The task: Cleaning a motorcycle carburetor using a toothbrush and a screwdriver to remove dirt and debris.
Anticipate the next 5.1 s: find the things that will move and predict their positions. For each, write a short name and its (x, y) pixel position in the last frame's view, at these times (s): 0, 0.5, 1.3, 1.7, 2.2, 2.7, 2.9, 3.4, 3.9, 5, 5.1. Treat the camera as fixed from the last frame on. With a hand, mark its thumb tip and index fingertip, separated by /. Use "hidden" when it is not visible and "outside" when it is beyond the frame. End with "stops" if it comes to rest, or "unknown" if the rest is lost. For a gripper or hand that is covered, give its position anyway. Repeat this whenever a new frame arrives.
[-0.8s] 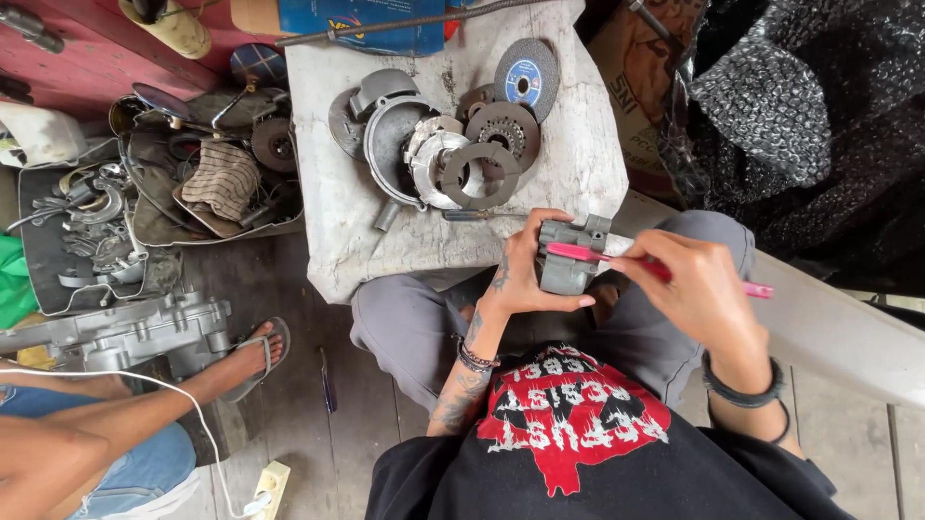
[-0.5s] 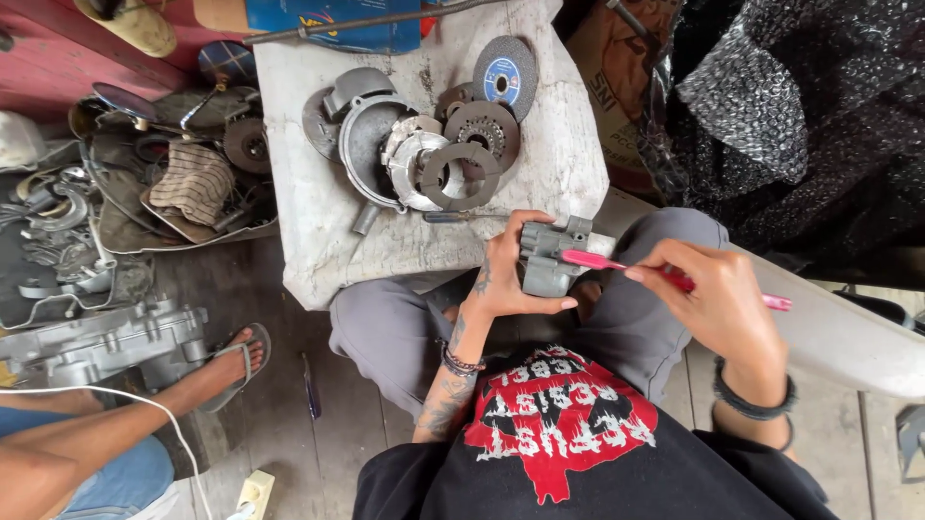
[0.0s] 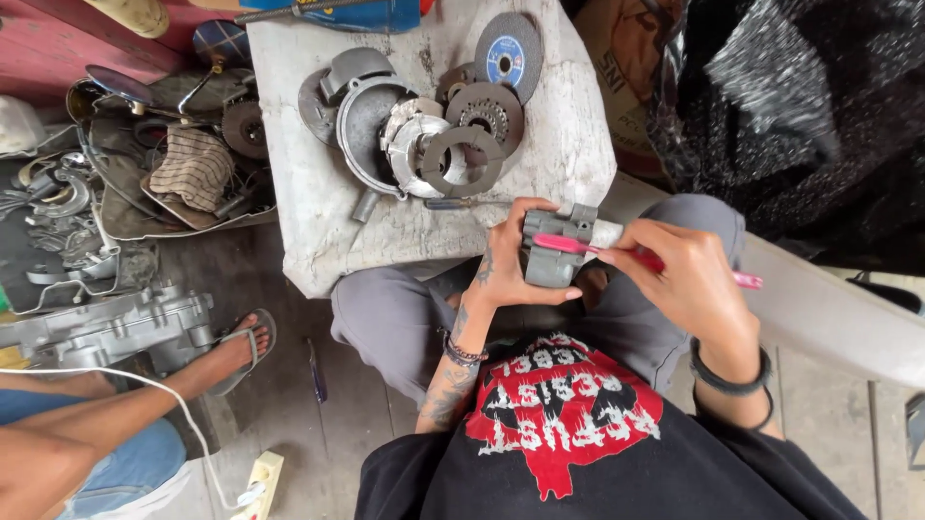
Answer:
grey metal carburetor body: (556, 246) (557, 246) (548, 248) (512, 236) (518, 226) (413, 223) (344, 243) (364, 248) (379, 332) (222, 424) (227, 358)
pink toothbrush: (645, 260) (744, 277) (643, 248) (589, 313) (584, 307) (557, 259) (510, 169) (436, 186) stops
left hand: (577, 292)/(553, 211) (579, 291)/(553, 209) (567, 289)/(544, 208) (509, 287)/(504, 198) (523, 266)/(514, 183) (353, 267)/(382, 194) (295, 272)/(330, 208) (302, 290)/(333, 191) (336, 407)/(342, 275) (160, 495)/(192, 344) (159, 419)/(195, 280)
right hand: (608, 254)/(621, 255) (687, 259)/(703, 262) (653, 261)/(653, 252) (594, 309)/(585, 294) (584, 311)/(582, 287) (554, 274)/(554, 260) (510, 192)/(496, 164) (495, 213)/(497, 204) (498, 198)/(498, 194) (496, 179)/(513, 186) (495, 186)/(513, 187)

